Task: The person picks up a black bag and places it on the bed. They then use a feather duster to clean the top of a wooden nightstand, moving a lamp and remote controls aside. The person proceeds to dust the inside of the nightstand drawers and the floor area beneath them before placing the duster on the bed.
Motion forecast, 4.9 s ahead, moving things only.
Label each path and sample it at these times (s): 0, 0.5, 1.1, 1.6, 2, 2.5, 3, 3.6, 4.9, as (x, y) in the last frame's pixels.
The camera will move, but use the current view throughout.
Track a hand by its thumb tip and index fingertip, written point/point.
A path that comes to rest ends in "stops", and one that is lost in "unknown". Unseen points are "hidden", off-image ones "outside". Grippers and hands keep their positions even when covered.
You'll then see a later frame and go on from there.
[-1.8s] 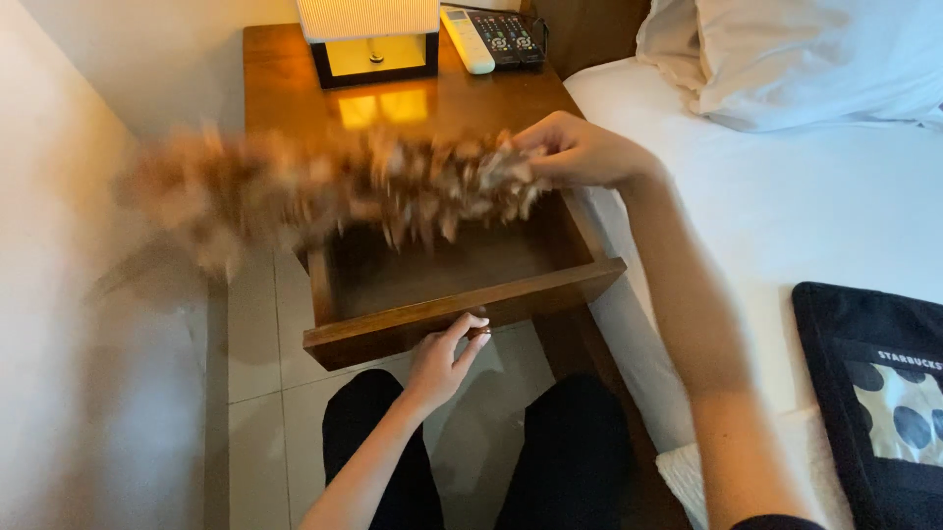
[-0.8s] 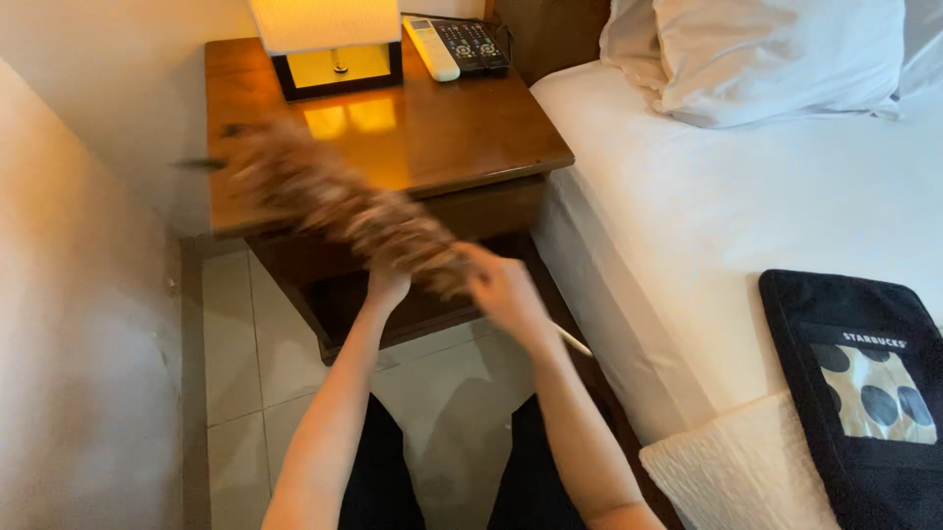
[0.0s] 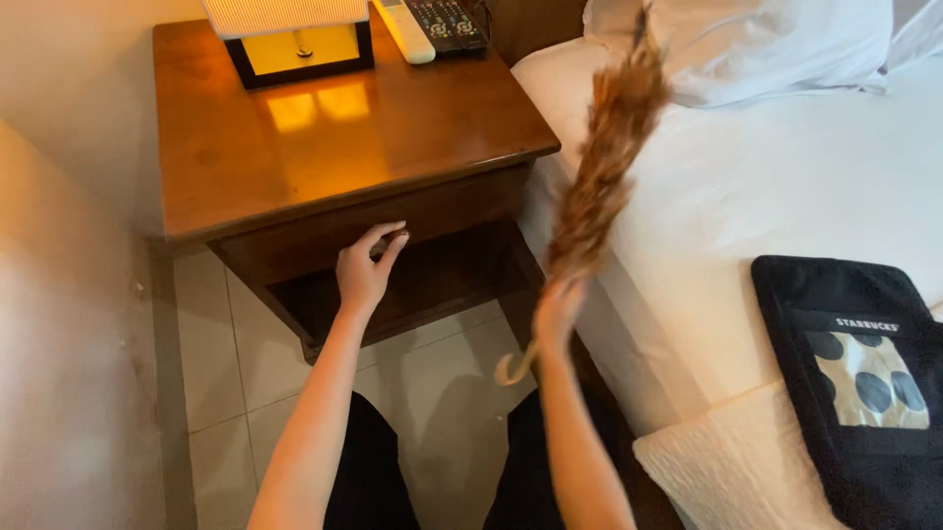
brown feather duster: (601, 180) (407, 383) (373, 363) (418, 375) (411, 390) (473, 342) (363, 396) (450, 302) (435, 267)
left hand: (404, 236)/(401, 225) (345, 271)/(342, 259) (288, 263)/(288, 266) (289, 368)/(288, 367) (292, 389)/(293, 378) (286, 393)/(289, 393) (282, 388)/(283, 388) (289, 379)/(293, 372) (286, 365)/(289, 362)
right hand: (565, 268)/(564, 263) (440, 416)/(441, 433) (435, 399)/(424, 378) (432, 433)/(437, 427) (433, 444)/(441, 429) (524, 354)/(522, 353) (422, 389)/(441, 394) (473, 374)/(475, 371) (474, 309)/(465, 298)

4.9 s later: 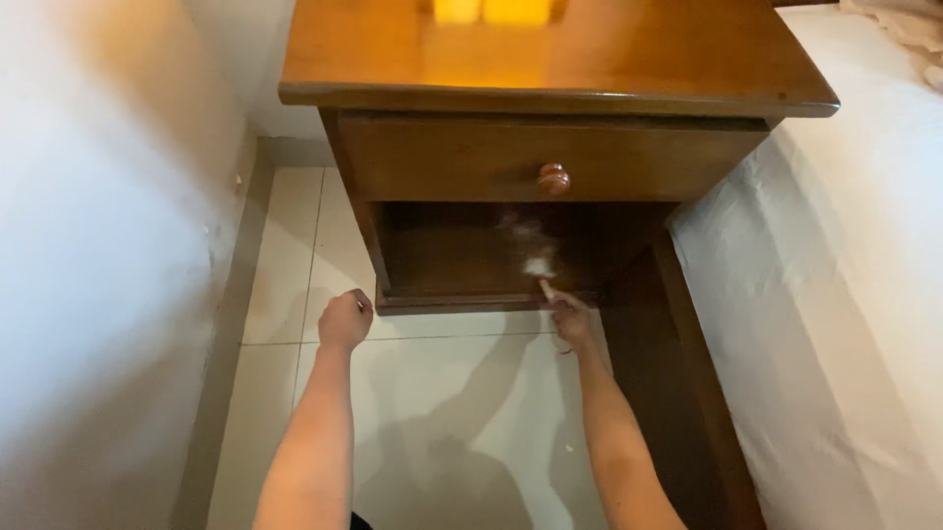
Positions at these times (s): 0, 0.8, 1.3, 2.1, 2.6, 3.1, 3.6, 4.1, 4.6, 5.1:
brown feather duster: (533, 253) (586, 260) (535, 243) (483, 354) (446, 293) (474, 259) (574, 233) (562, 324) (499, 257) (555, 278)
left hand: (364, 310)/(368, 308) (367, 312)/(373, 308) (328, 328)/(331, 326) (378, 306)/(381, 304) (377, 292)/(379, 292) (370, 291)/(373, 292) (377, 294)/(381, 292) (409, 292)/(414, 285) (383, 293)/(388, 288) (388, 296)/(391, 289)
right hand: (565, 308)/(557, 294) (598, 316)/(598, 305) (533, 275)/(533, 269) (609, 377)/(591, 365) (519, 363)/(512, 350) (505, 325)/(503, 299) (577, 286)/(585, 268) (594, 445)/(587, 452) (521, 314)/(520, 301) (593, 389)/(597, 388)

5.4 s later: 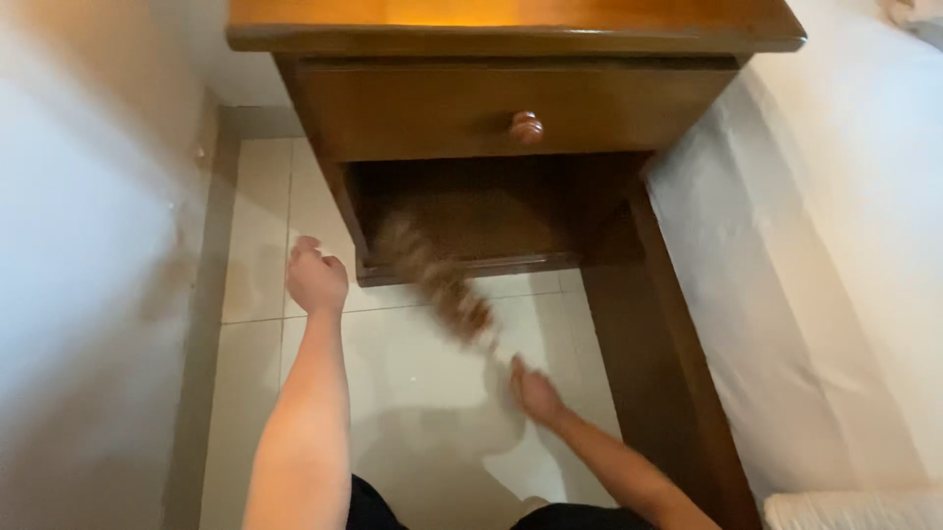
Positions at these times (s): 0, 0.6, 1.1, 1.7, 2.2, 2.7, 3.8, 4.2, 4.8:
brown feather duster: (449, 294) (330, 200) (318, 203) (310, 120) (352, 250) (554, 262) (411, 203) (447, 269) (445, 189)
left hand: (322, 260)/(315, 244) (261, 255)/(235, 259) (253, 273)/(259, 279) (254, 269)/(251, 269) (272, 265)/(272, 265) (336, 251)/(334, 249) (321, 256)/(316, 245) (337, 248)/(332, 237) (334, 241)/(336, 234)
right hand: (514, 372)/(521, 375) (398, 315)/(400, 331) (345, 285)/(337, 289) (336, 216)/(332, 222) (409, 333)/(411, 335) (570, 365)/(568, 377) (437, 246)/(439, 236) (517, 356)/(511, 331) (485, 252)/(470, 220)

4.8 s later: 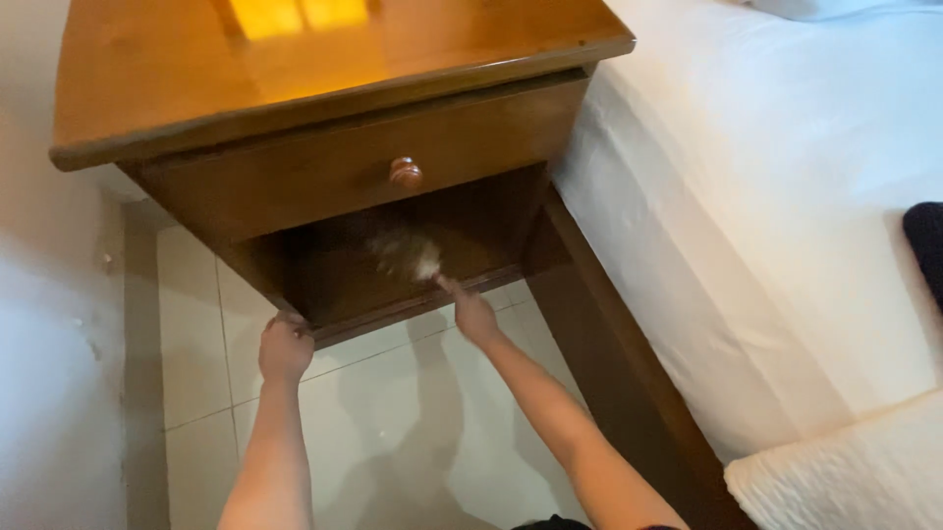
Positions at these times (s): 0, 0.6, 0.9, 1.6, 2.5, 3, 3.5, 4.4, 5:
brown feather duster: (410, 255) (500, 249) (542, 325) outside outside stops
wooden drawer with knob: (387, 162) (387, 162) (387, 162) (387, 162) (387, 162) (387, 162) (429, 123) (396, 108) (323, 69)
black Starbucks bag: (927, 247) (927, 247) (927, 247) (927, 247) outside outside outside outside outside
left hand: (302, 332)/(302, 322) (351, 307)/(354, 298) (413, 340)/(413, 331) (791, 341)/(820, 198) (865, 365)/(853, 259) (545, 256)/(522, 244) (373, 186)/(350, 206) (408, 220)/(391, 244) (268, 221)/(301, 258)
right hand: (464, 303)/(442, 274) (520, 342)/(515, 345) (591, 434)/(590, 434) outside outside outside outside outside outside/(780, 195)

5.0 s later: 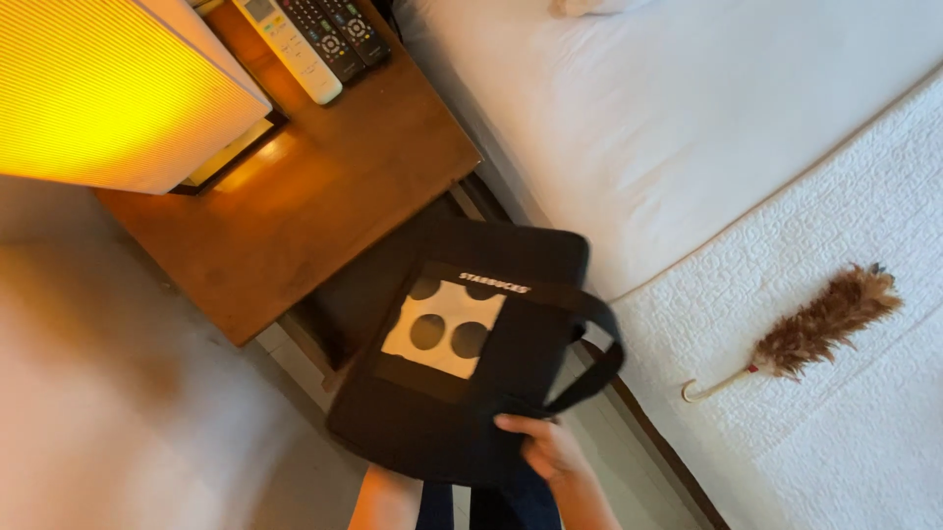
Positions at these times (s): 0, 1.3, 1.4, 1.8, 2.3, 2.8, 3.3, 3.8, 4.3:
wooden drawer with knob: (368, 294) (410, 295) (410, 295) (410, 295) (414, 293) (409, 281) (409, 283) (397, 286) (396, 265)
black Starbucks bag: (460, 350) (397, 281) (395, 274) (398, 273) (397, 277) (400, 264) (412, 268) (394, 271) hidden
left hand: (367, 335)/(378, 328) (340, 310)/(313, 302) (346, 315)/(313, 297) (408, 316)/(403, 302) (440, 289)/(444, 274) (421, 291)/(415, 280) (410, 284)/(400, 291) (404, 320)/(394, 294) (390, 335)/(388, 318)
right hand: (503, 420)/(502, 394) (421, 305)/(448, 291) (416, 296)/(440, 280) (433, 289)/(448, 267) (445, 324)/(461, 304) (434, 323)/(456, 297) (424, 316)/(450, 291) (411, 305)/(435, 279) (397, 276)/(415, 256)

